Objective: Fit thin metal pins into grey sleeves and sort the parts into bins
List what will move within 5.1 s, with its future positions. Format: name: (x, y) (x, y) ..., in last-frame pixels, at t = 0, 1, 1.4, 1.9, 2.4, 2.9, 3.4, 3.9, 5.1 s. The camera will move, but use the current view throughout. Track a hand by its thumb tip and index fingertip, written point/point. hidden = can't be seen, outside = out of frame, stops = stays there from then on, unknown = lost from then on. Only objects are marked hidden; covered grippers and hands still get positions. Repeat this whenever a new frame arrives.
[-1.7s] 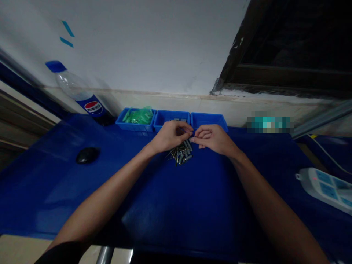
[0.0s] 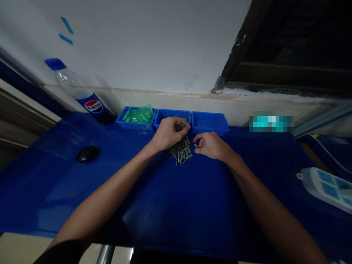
grey sleeve: (196, 145) (184, 123) hidden hidden hidden hidden hidden hidden hidden
grey sleeve: hidden hidden (190, 150) (193, 145) (196, 136) (189, 126) hidden hidden hidden
grey sleeve: hidden hidden hidden (190, 158) (190, 158) (190, 158) (189, 157) (193, 148) (184, 121)
left hand: (189, 128)/(191, 129) (184, 124)/(185, 121) (188, 126)/(190, 127) (189, 127)/(191, 128) (193, 133)/(196, 132) (188, 127)/(189, 126) (187, 125)/(190, 127) (190, 128)/(192, 130) (185, 123)/(186, 123)
right hand: (197, 150)/(193, 146) (191, 152)/(193, 147) (191, 154)/(191, 149) (196, 150)/(195, 147) (195, 138)/(195, 135) (195, 146)/(195, 138) (192, 160)/(190, 158) (194, 154)/(191, 150) (193, 143)/(190, 142)

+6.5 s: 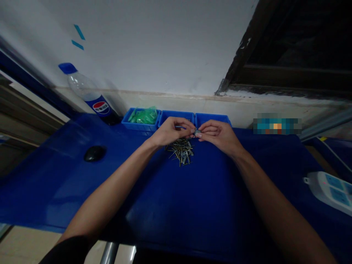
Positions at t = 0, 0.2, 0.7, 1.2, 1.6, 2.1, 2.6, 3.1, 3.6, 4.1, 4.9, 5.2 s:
grey sleeve: (197, 133) (192, 127) (188, 123) hidden hidden hidden hidden hidden hidden hidden hidden hidden
grey sleeve: hidden hidden hidden (193, 143) (194, 143) (194, 139) (197, 131) (188, 123) hidden hidden hidden hidden
grey sleeve: hidden hidden hidden hidden hidden hidden (193, 139) (194, 140) (195, 141) (200, 131) (186, 122) hidden
left hand: (194, 132)/(196, 130) (189, 128)/(190, 126) (187, 124)/(188, 124) (187, 125)/(189, 126) (188, 126)/(190, 127) (191, 128)/(193, 129) (195, 132)/(196, 128) (187, 123)/(188, 122) (190, 127)/(192, 127) (198, 132)/(199, 132) (182, 122)/(185, 120) (175, 137)/(182, 136)
right hand: (195, 136)/(200, 131) (195, 136)/(196, 132) (196, 145)/(183, 140) (195, 144)/(190, 144) (200, 146)/(193, 146) (199, 141)/(196, 140) (200, 134)/(198, 131) (197, 144)/(190, 144) (199, 144)/(192, 143) (200, 132)/(203, 130) (194, 136)/(199, 144) (195, 140)/(199, 147)

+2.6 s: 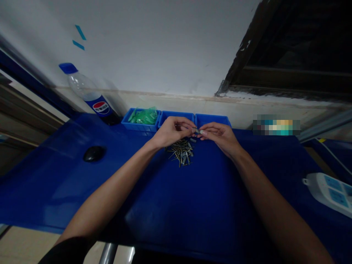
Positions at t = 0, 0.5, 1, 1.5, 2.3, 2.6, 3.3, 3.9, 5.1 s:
grey sleeve: (197, 132) (188, 124) hidden hidden hidden hidden hidden hidden hidden
grey sleeve: (193, 140) (194, 141) (195, 141) (200, 132) (186, 123) hidden hidden hidden hidden
grey sleeve: hidden hidden hidden hidden hidden hidden (194, 147) (195, 137) hidden
left hand: (195, 132)/(196, 129) (187, 124)/(188, 123) (190, 128)/(192, 127) (198, 133)/(199, 132) (183, 122)/(185, 121) (175, 137)/(182, 137) (179, 142)/(186, 141) (194, 137)/(197, 135) (191, 133)/(194, 133)
right hand: (200, 135)/(198, 132) (196, 145)/(190, 145) (199, 145)/(192, 144) (200, 132)/(203, 131) (194, 137)/(199, 145) (195, 141)/(198, 147) (199, 148)/(193, 147) (195, 138)/(197, 138) (199, 149)/(192, 147)

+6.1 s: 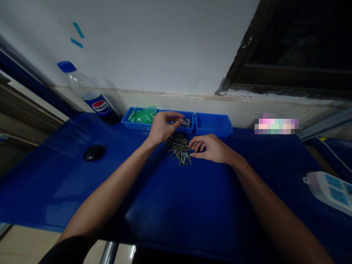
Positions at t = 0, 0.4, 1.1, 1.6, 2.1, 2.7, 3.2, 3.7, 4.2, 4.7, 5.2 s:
grey sleeve: hidden (186, 157) (187, 152) (187, 149) (196, 143) (197, 137) (187, 122) hidden hidden hidden hidden
grey sleeve: hidden hidden hidden hidden hidden hidden hidden (192, 145) (197, 134) (187, 124) hidden
left hand: (185, 121)/(185, 119) (189, 128)/(192, 129) (190, 129)/(192, 130) (190, 129)/(193, 130) (191, 130)/(193, 131) (196, 138)/(197, 137) (186, 126)/(187, 124) (189, 128)/(191, 129) (196, 134)/(197, 133) (188, 126)/(188, 125) (178, 134)/(183, 133)
right hand: (191, 156)/(190, 150) (189, 163)/(186, 156) (188, 157)/(187, 155) (190, 152)/(187, 152) (195, 145)/(194, 144) (194, 140)/(198, 138) (195, 147)/(193, 147) (195, 147)/(191, 146) (196, 138)/(198, 132) (194, 139)/(195, 137) (192, 143)/(187, 140)

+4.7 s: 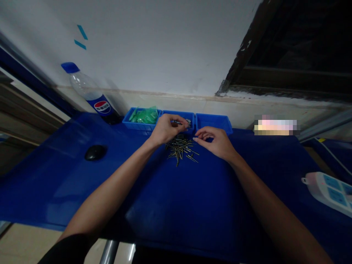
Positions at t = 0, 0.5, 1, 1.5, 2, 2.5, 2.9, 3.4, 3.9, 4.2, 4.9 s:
grey sleeve: hidden hidden hidden hidden hidden (190, 137) (193, 139) (193, 141) (194, 135) (189, 129) (185, 125)
left hand: (188, 126)/(188, 126) (178, 134)/(183, 134) (177, 138)/(179, 138) (181, 138)/(183, 140) (182, 139)/(183, 141) (177, 138)/(179, 142) (181, 139)/(184, 138) (185, 139)/(189, 138) (192, 137)/(194, 135) (188, 130)/(190, 127) (185, 126)/(186, 126)
right hand: (194, 139)/(195, 137) (192, 143)/(187, 140) (191, 145)/(186, 144) (190, 146)/(186, 145) (191, 143)/(185, 139) (196, 142)/(190, 140) (197, 142)/(194, 141) (196, 144)/(194, 142) (196, 141)/(197, 136) (193, 139)/(192, 136) (197, 141)/(193, 143)

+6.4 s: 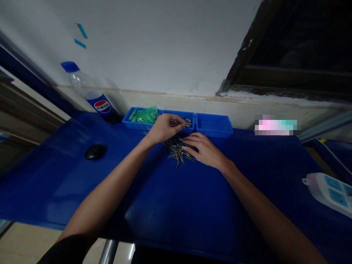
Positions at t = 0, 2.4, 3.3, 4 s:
bunch of thin metal pins: (179, 150) (183, 149) (192, 150) (194, 152)
left hand: (184, 126)/(186, 126) (168, 146)/(174, 140) (202, 144)/(204, 143) (203, 144)/(205, 143)
right hand: (183, 149)/(180, 144) (204, 158)/(200, 159) (207, 143)/(209, 141) (212, 138)/(215, 125)

